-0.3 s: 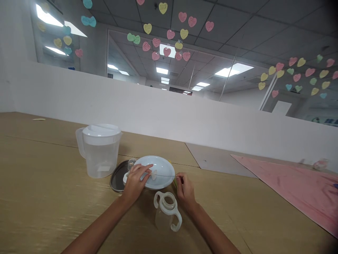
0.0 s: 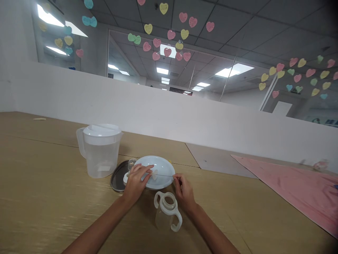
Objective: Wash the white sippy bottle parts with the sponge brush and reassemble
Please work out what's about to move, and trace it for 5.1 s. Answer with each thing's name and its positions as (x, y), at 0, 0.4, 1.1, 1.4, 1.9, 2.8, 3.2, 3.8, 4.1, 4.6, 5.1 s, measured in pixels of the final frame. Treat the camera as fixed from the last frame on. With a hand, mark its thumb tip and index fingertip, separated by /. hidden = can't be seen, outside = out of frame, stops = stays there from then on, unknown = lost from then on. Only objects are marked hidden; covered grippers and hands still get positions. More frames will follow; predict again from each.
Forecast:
thin wire straw brush: (163, 176) (161, 177) (161, 178) (161, 178) (157, 176) (155, 176) (154, 176) (154, 178) (159, 178) (162, 176) (160, 175)
clear bottle straw with white disc: (152, 175) (152, 176) (155, 178) (155, 179) (156, 179) (158, 180) (160, 180) (162, 182) (161, 179) (162, 178) (161, 176)
left hand: (150, 172)/(154, 167) (151, 173)/(155, 169) (153, 175)/(157, 173) (153, 174)/(158, 173) (153, 179)/(160, 175) (155, 182)/(160, 179) (155, 184)/(161, 181) (157, 183)/(162, 179) (151, 174)/(153, 173) (155, 177)/(156, 173) (161, 188)/(159, 188)
right hand: (175, 179)/(172, 178) (173, 180)/(170, 180) (172, 181)/(169, 181) (171, 182)/(168, 182) (176, 185)/(173, 184) (177, 186)/(172, 184) (175, 188)/(171, 184) (173, 187)/(168, 185) (175, 184)/(171, 182) (177, 182)/(173, 180) (178, 183)/(174, 182)

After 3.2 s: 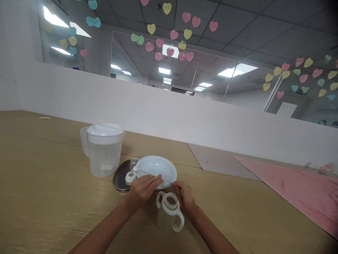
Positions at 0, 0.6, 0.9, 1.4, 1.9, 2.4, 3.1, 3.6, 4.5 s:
thin wire straw brush: (156, 176) (156, 178) (161, 178) (163, 177) (162, 175) (162, 179) (165, 175) (169, 170) (171, 172)
clear bottle straw with white disc: (162, 180) (164, 182) (163, 180) (165, 178) (163, 176) (165, 181) (158, 173) (155, 169) (146, 169)
left hand: (157, 185)/(163, 181) (159, 183)/(164, 179) (153, 174)/(155, 173) (157, 177)/(158, 173) (163, 189)/(161, 188) (158, 180)/(166, 178) (149, 171)/(156, 172) (149, 169)/(153, 169) (144, 164)/(147, 162)
right hand: (177, 188)/(173, 184) (175, 188)/(170, 185) (177, 185)/(173, 183) (179, 182)/(175, 181) (180, 183)/(176, 182) (177, 187)/(173, 186) (178, 178)/(176, 179) (183, 174)/(181, 176) (189, 174)/(187, 174)

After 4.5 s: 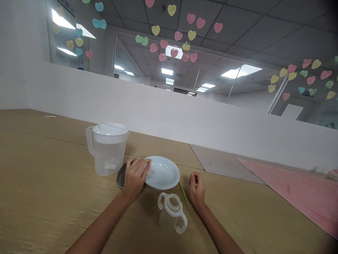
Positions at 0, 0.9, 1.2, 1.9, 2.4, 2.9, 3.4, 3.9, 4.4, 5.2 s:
thin wire straw brush: (174, 174) (168, 172) (166, 173) (167, 174) (167, 173) (167, 174) (173, 176) (166, 175) (159, 173) hidden
clear bottle straw with white disc: (151, 170) (169, 208) (172, 206) (168, 197) (171, 200) stops
white bottle collar with nipple: (135, 177) (135, 177) (135, 177) (135, 177) (145, 175) (154, 173) (164, 171) (170, 181) (173, 184) (171, 184)
left hand: (148, 165)/(151, 163) (166, 198)/(174, 194) (170, 202)/(177, 197) (170, 207)/(171, 178) (137, 168)/(136, 169) (137, 169)/(133, 172) (157, 177)/(160, 174) (167, 182)/(170, 180) (169, 185)/(171, 185) (162, 184)/(166, 185)
right hand: (193, 176)/(191, 176) (182, 179)/(180, 181) (182, 180)/(180, 181) (181, 179)/(180, 180) (181, 180)/(179, 177) (182, 180)/(179, 178) (183, 182)/(179, 178) (172, 187)/(174, 174) (174, 190)/(175, 181) (174, 189)/(172, 182)

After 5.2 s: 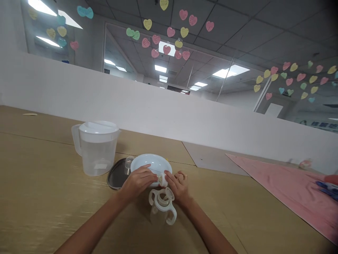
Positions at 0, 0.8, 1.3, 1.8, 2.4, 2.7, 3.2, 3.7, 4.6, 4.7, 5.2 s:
clear sippy bottle with white handles: (162, 206) (164, 205) (159, 195) (159, 195) (159, 197) (159, 197) (159, 196) (159, 197) (162, 200) (161, 200) (160, 198)
white bottle collar with nipple: (163, 179) (177, 181) (164, 184) stops
left hand: (154, 180)/(158, 181) (163, 213)/(166, 186) (165, 201)/(162, 179) stops
right hand: (166, 184)/(164, 178) (179, 186)/(178, 176) (168, 194)/(166, 181) (167, 193)/(164, 177) (164, 194)/(161, 180) stops

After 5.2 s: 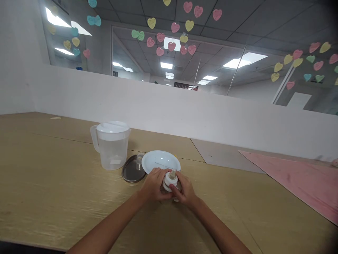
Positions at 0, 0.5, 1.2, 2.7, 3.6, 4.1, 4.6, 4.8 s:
left hand: (172, 192)/(171, 173) (172, 191)/(171, 173) (174, 197)/(171, 172) (126, 166)/(127, 163) (145, 179)/(148, 172) (164, 194)/(165, 176) (162, 192)/(164, 173) (163, 193)/(163, 173)
right hand: (171, 186)/(169, 175) (171, 186)/(170, 174) (171, 186)/(170, 174) (171, 180)/(171, 169) (171, 184)/(168, 175) (165, 191)/(171, 175) (174, 187)/(172, 183) (170, 194)/(165, 187)

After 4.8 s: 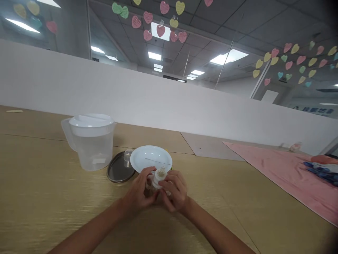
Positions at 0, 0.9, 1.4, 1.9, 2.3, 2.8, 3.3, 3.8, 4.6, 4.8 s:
right hand: (164, 192)/(159, 186) (167, 183)/(166, 175) (168, 175)/(171, 162) (165, 178)/(168, 165) (160, 180)/(165, 165) (161, 179)/(161, 169) (172, 174)/(169, 171) (158, 180)/(164, 169) (164, 180)/(160, 173) (163, 180)/(160, 174)

